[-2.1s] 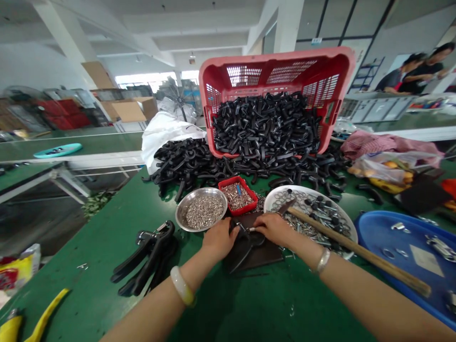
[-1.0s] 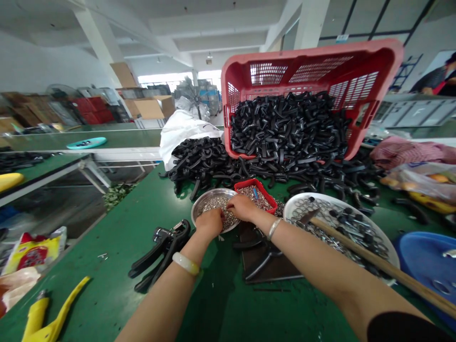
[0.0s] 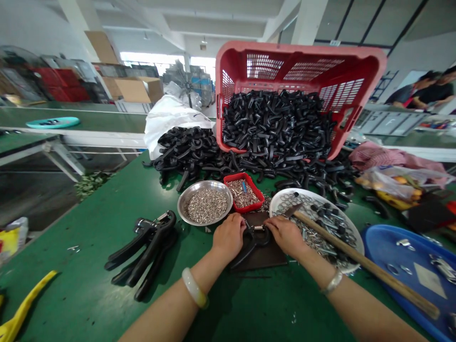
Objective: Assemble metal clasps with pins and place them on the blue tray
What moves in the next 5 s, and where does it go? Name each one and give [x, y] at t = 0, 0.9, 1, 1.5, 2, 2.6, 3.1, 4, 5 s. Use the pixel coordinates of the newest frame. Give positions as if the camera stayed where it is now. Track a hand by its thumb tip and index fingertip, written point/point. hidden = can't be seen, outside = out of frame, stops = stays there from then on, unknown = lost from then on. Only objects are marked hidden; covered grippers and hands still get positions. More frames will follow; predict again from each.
black hand gripper with spring: [249, 241] [250, 244] [249, 243] [245, 245] [235, 247] [234, 247] [234, 247] [241, 245] [237, 245]
left hand: [243, 226]/[243, 223] [244, 223]/[245, 223] [246, 221]/[247, 223] [242, 223]/[241, 224] [223, 233]/[226, 229] [204, 253]/[208, 251] [202, 252]/[205, 248] [226, 248]/[230, 247] [229, 241]/[232, 240]
right hand: [269, 223]/[265, 223] [266, 226]/[261, 223] [261, 224]/[255, 220] [255, 223]/[252, 226] [243, 242]/[240, 243] [227, 256]/[224, 258] [229, 263]/[220, 255] [254, 231]/[252, 232] [252, 231]/[248, 231]

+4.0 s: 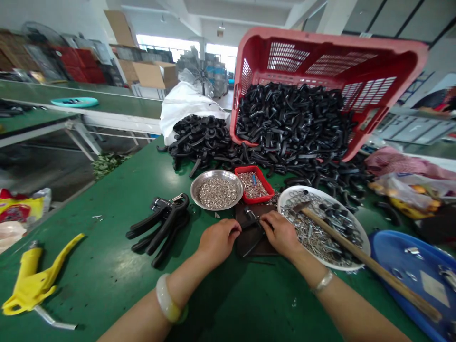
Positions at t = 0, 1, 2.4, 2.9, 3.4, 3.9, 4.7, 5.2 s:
black hand gripper with spring: [252, 231] [249, 229] [253, 231] [268, 231] [271, 229] [274, 233] [272, 233] [269, 230]
wooden-handled hammer: [358, 253] [358, 253] [358, 253] [358, 253] [358, 253] [358, 253] [351, 249] [354, 243]
left hand: [236, 232]/[239, 232] [238, 227]/[240, 227] [246, 221]/[249, 219] [258, 219]/[269, 204] [259, 219]/[271, 201] [261, 224]/[279, 216] [260, 244]/[265, 224] [255, 240]/[264, 224]
right hand: [263, 221]/[260, 222] [261, 221]/[257, 220] [269, 234]/[259, 222] [276, 239]/[270, 221] [276, 239]/[270, 224] [275, 240]/[268, 226] [357, 264]/[349, 258] [363, 288]/[361, 256]

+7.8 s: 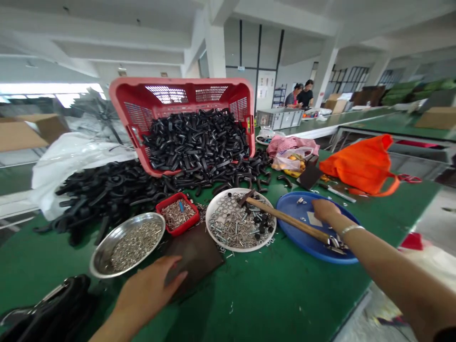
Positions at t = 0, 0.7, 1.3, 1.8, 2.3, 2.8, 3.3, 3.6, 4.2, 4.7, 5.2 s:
metal coil spring: hidden [278, 216] [261, 223] [234, 228] [231, 233] [228, 223] [242, 212] [242, 213] [247, 211] [201, 216] [191, 248]
short black plastic handle: hidden hidden hidden hidden hidden hidden hidden hidden [209, 187] [196, 252] [180, 278]
left hand: [187, 269]/[188, 258] [219, 228]/[223, 222] [224, 217]/[224, 217] [225, 226]/[224, 229] [220, 233]/[220, 236] [218, 230]/[219, 237] [191, 197]/[192, 196] [191, 197]/[188, 196] [208, 174]/[214, 181] [189, 224]/[202, 237] [181, 236]/[191, 258]
right hand: [305, 203]/[308, 203] [280, 214]/[277, 214] [261, 218]/[259, 219] [235, 232]/[232, 226] [232, 236]/[228, 231] [222, 227]/[225, 213] [239, 217]/[238, 205] [242, 219]/[239, 207] [241, 212]/[241, 202] [198, 221]/[192, 209] [190, 233]/[190, 232]

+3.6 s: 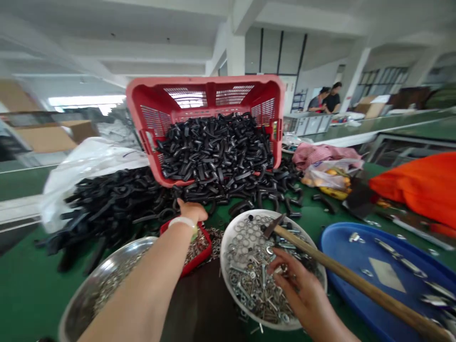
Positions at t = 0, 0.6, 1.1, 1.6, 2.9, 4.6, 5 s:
metal coil spring: [279, 264] [289, 263] [223, 277] [204, 327] [213, 289] hidden [144, 299]
short black plastic handle: hidden [229, 213] [209, 334] outside [214, 340] outside outside
left hand: [204, 218]/[202, 214] [229, 196]/[237, 204] [200, 278]/[218, 304] [185, 306]/outside [211, 294]/[223, 316] [164, 331]/[181, 318] [133, 329]/[161, 337]
right hand: [280, 274]/[274, 252] [280, 266]/[277, 244] [215, 292]/[205, 264] [199, 308]/[200, 295] [221, 302]/[212, 291] [187, 333]/[200, 295] outside

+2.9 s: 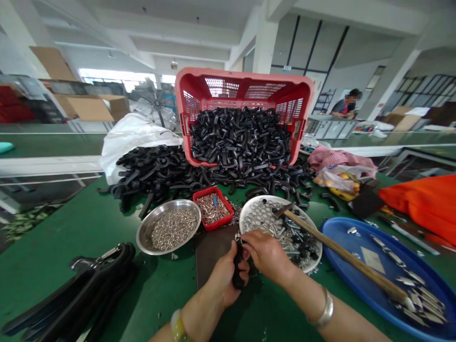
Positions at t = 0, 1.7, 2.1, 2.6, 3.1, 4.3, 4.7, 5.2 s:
metal coil spring: [238, 237] hidden [205, 225] [206, 240] [211, 233] [216, 238] [224, 235] [226, 240]
short black plastic handle: [238, 265] [218, 262] [210, 257] [206, 271] [216, 258] [214, 253] [221, 255] [221, 253]
left hand: [236, 240]/[245, 253] [220, 241]/[221, 245] [201, 238]/[212, 250] [194, 267]/[214, 274] [216, 251]/[221, 256] [226, 244]/[223, 256] [230, 266]/[222, 254] [224, 275]/[217, 245]
right hand: [245, 243]/[239, 237] [228, 251]/[231, 237] [221, 254]/[214, 244] [226, 301]/[209, 294] [228, 258]/[227, 255] [227, 246]/[229, 256] [232, 253]/[232, 276] [235, 246]/[225, 239]

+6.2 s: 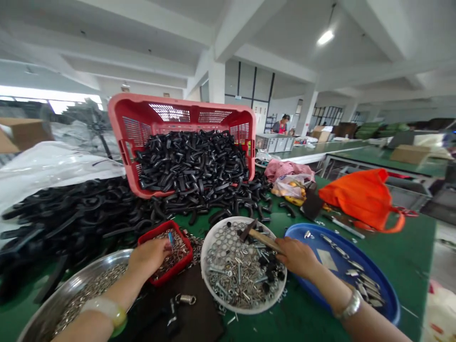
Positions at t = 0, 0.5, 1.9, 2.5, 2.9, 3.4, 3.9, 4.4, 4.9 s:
wooden-handled hammer: [296, 256] [277, 285] [231, 329] [233, 285] [221, 281] stops
metal coil spring: [187, 299] [188, 299] [187, 298] [185, 296] [200, 270] [194, 294] [190, 278] [190, 280] [191, 303]
short black plastic handle: [158, 317] [165, 325] [163, 323] [167, 312] [183, 295] [184, 320] [188, 319] outside outside
left hand: [169, 252]/[169, 253] [183, 292]/[181, 284] [174, 329]/[159, 305] [176, 329]/[159, 305] [194, 322]/[168, 287] [73, 250]/[63, 250] unknown
right hand: [279, 253]/[275, 244] [270, 271]/[269, 252] [222, 301]/[202, 288] [239, 277]/[232, 259] [203, 277]/[203, 265] [169, 312]/[182, 314] [172, 300]/[180, 301] [163, 321]/[171, 307] outside/[175, 336]

